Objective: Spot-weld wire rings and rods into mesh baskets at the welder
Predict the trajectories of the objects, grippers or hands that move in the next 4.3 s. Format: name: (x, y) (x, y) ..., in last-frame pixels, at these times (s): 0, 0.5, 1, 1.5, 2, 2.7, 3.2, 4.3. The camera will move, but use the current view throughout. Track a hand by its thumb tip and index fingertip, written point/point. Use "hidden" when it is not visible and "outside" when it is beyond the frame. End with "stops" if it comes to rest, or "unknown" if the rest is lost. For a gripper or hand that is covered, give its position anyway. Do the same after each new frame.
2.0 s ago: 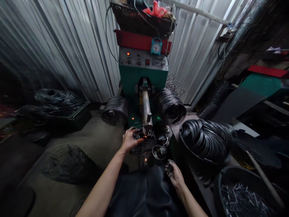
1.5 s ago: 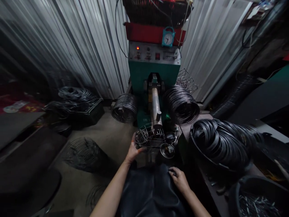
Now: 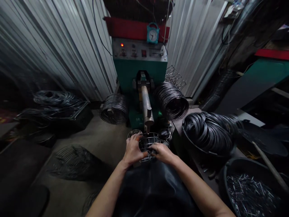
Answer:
wire mesh basket: (149, 145) (147, 145) (148, 144) (146, 137) (145, 136) (144, 134) (145, 133) (131, 158)
left hand: (144, 151)/(144, 137) (145, 145)/(144, 134) (145, 143)/(144, 133) (145, 136)/(142, 127) (138, 143)/(129, 129) (140, 121)/(137, 125) (135, 120)/(135, 120) (62, 214)/(70, 207)
right hand: (151, 153)/(146, 150) (151, 146)/(146, 145) (153, 145)/(147, 142) (160, 150)/(160, 149) (163, 152)/(165, 152) (153, 122)/(153, 122) unknown

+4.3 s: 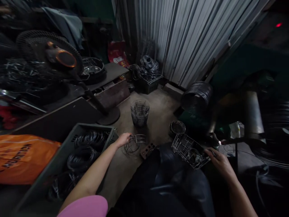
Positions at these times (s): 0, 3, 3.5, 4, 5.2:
round wire grid basket frame: (135, 145) (130, 149) (130, 149) hidden (188, 186)
left hand: (130, 138)/(133, 138) (133, 142)/(130, 143) (135, 143)/(133, 144) (153, 135)/(153, 132) (189, 191)/(193, 177)

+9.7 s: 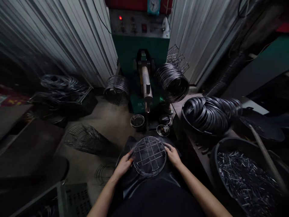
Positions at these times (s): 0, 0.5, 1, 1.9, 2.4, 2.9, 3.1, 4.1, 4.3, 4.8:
large wire ring: (149, 157) (148, 157) (148, 157) (149, 158) (149, 157) (149, 157) (149, 157) (139, 140) (148, 141) (149, 156)
left hand: (136, 156)/(135, 149) (135, 160)/(135, 151) (142, 175)/(133, 152) (135, 155)/(135, 148) (135, 156)/(135, 148) (135, 159)/(134, 151) (134, 160)/(133, 151) (121, 137)/(123, 139) (132, 142)/(135, 138) (138, 151)/(136, 145)
right hand: (164, 146)/(161, 144) (163, 150)/(160, 146) (166, 160)/(162, 147) (163, 148)/(160, 143) (163, 147)/(160, 143) (162, 147)/(159, 143) (162, 147)/(159, 143) (157, 149)/(153, 145) (163, 147)/(158, 146) (159, 143)/(155, 139)

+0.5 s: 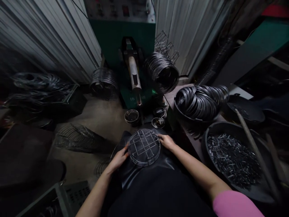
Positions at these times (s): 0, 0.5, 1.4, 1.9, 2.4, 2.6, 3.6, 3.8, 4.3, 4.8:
large wire ring: (144, 148) (144, 148) (145, 148) (145, 147) (145, 147) (144, 147) (132, 131) (141, 131) (145, 146) (145, 147)
left hand: (132, 151)/(131, 144) (139, 164)/(129, 145) (131, 146)/(130, 141) (131, 147)/(131, 141) (131, 150)/(129, 143) (130, 151)/(129, 144) (113, 130)/(115, 132) (124, 134)/(127, 130) (133, 142)/(131, 138) (133, 145)/(132, 139)
right hand: (158, 139)/(155, 136) (161, 148)/(157, 137) (158, 138)/(155, 134) (157, 136)/(155, 133) (157, 136)/(154, 133) (157, 136)/(154, 133) (151, 138)/(147, 136) (156, 135)/(152, 136) (153, 133)/(150, 130) (155, 139)/(154, 132)

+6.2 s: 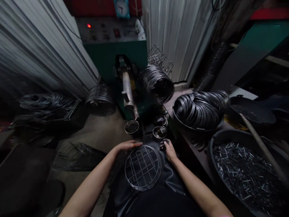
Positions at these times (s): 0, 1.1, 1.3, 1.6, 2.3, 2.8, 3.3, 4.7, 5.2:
round wire grid basket frame: (143, 168) (144, 147) (146, 143) (145, 140) (142, 135) (139, 131) (137, 131) (136, 124) (134, 123)
left hand: (142, 144)/(140, 146) (137, 157)/(134, 141) (141, 152)/(139, 137) (141, 147)/(138, 133) (136, 141)/(134, 128) (133, 137)/(131, 125) (134, 131)/(134, 122) (134, 122)/(133, 114) (129, 129)/(124, 113)
right hand: (164, 143)/(163, 141) (161, 160)/(160, 151) (153, 148)/(152, 142) (147, 143)/(143, 143) (143, 141)/(139, 139) (139, 137)/(136, 136) (139, 130)/(136, 130) (156, 142)/(156, 140) (167, 139)/(167, 139)

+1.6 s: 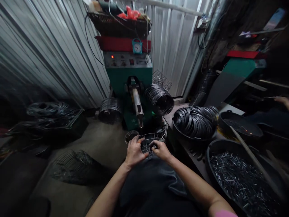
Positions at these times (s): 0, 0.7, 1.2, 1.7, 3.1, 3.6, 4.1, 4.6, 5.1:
round wire grid basket frame: (149, 145) (146, 142) (143, 138) (141, 138) (140, 132) (138, 131) (139, 136) (143, 140) (145, 142)
left hand: (146, 151)/(144, 139) (141, 146)/(139, 135) (138, 142)/(137, 132) (140, 137)/(139, 129) (139, 130)/(138, 123) (135, 135)/(130, 121) (135, 141)/(127, 129) (141, 146)/(140, 134) (141, 146)/(139, 135)
right hand: (152, 148)/(148, 147) (147, 146)/(144, 145) (144, 143)/(141, 142) (144, 137)/(141, 137) (157, 149)/(157, 148) (167, 146)/(168, 146) (159, 152)/(157, 148) (148, 142)/(146, 139) (147, 146)/(143, 143)

